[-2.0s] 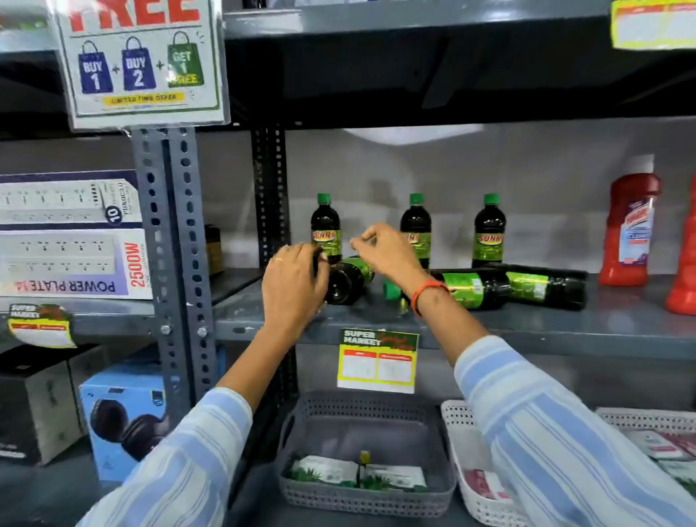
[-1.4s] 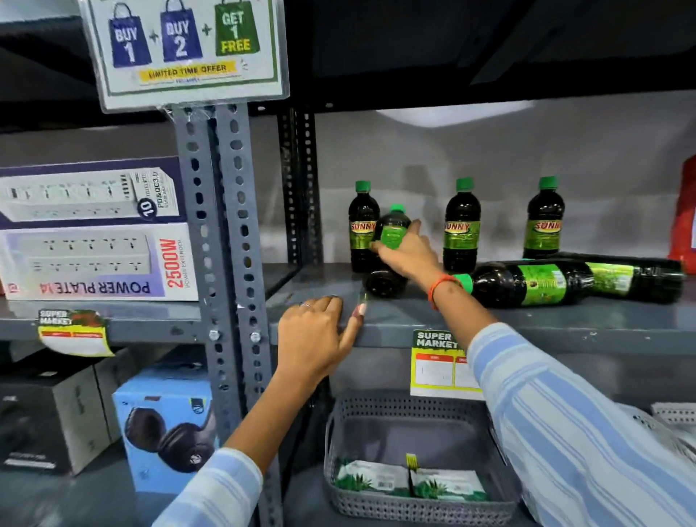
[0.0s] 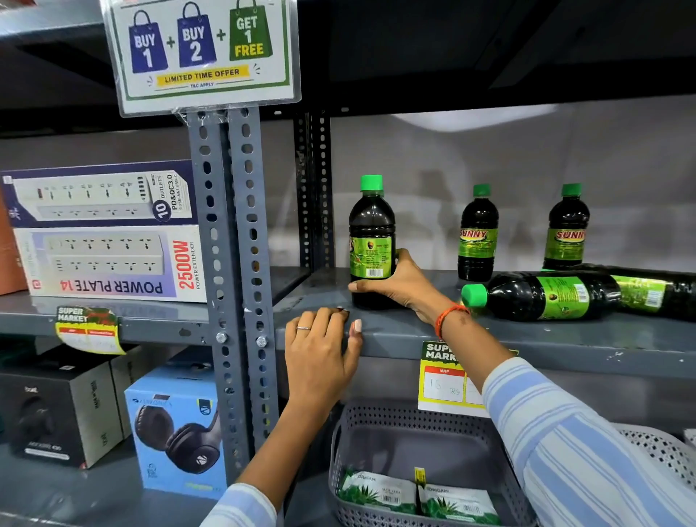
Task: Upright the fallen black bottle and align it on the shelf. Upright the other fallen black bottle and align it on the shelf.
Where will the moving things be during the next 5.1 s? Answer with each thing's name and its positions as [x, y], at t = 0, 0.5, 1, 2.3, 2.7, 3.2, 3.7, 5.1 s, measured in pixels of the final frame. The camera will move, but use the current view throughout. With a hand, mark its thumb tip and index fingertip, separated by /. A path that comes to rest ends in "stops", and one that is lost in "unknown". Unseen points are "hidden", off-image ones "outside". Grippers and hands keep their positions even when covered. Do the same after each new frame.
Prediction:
black Sunny bottle with green cap: [372, 243] [372, 244] [369, 243] [359, 251] stops
black Sunny bottle with green cap: [546, 297] [546, 297] [546, 297] [536, 296] [507, 265] [520, 248] [518, 248] [531, 252]
black Sunny bottle with green cap: [642, 292] [642, 292] [642, 292] [642, 292] [642, 292] [642, 292] [642, 292] [636, 255]
left hand: [351, 314]/[336, 320] [350, 315]/[336, 320] [349, 317]/[333, 324] [470, 329]/[439, 320] [468, 326]/[434, 319] [465, 324]/[433, 316] [466, 324]/[433, 316] [618, 336]/[570, 339]
right hand: [348, 288]/[373, 260] [348, 283]/[386, 249] [353, 287]/[367, 264] [541, 323]/[535, 270] [506, 286]/[523, 253] [502, 278]/[505, 263] [500, 301]/[498, 269] [624, 285]/[647, 253]

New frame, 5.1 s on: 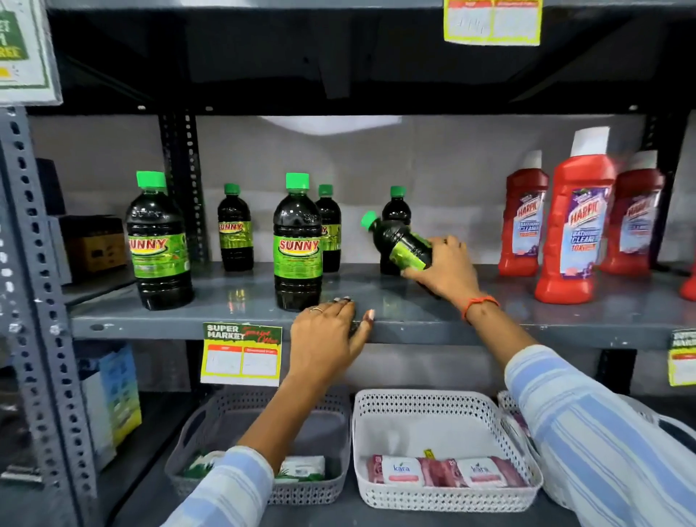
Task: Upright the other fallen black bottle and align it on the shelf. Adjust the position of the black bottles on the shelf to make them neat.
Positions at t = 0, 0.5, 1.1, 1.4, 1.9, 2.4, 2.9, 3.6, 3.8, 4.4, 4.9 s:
black Sunny bottle with green cap: [298, 244] [298, 244] [298, 244] [298, 244] [298, 244] [298, 244] [298, 244] [298, 244] [298, 244] [312, 245] [309, 244]
black Sunny bottle with green cap: [405, 247] [409, 242] [403, 243] [403, 243] [404, 247] [406, 249] [419, 249] [415, 248] stops
left hand: [366, 311]/[347, 317] [365, 310]/[348, 309] [366, 310]/[350, 308] [365, 309]/[349, 310] [367, 310]/[350, 314] [400, 304]/[377, 286] [422, 304]/[409, 293] [397, 294]/[386, 271] [333, 271]/[298, 232] [302, 296]/[300, 277] [296, 299]/[298, 277]
right hand: [400, 271]/[426, 245] [378, 279]/[404, 263] [393, 283]/[408, 253] [383, 285]/[403, 252] [389, 290]/[393, 268] [424, 286]/[410, 272] [428, 288]/[421, 273] [415, 272]/[439, 240] [356, 260]/[372, 230] [310, 288]/[311, 277] [304, 295]/[315, 271]

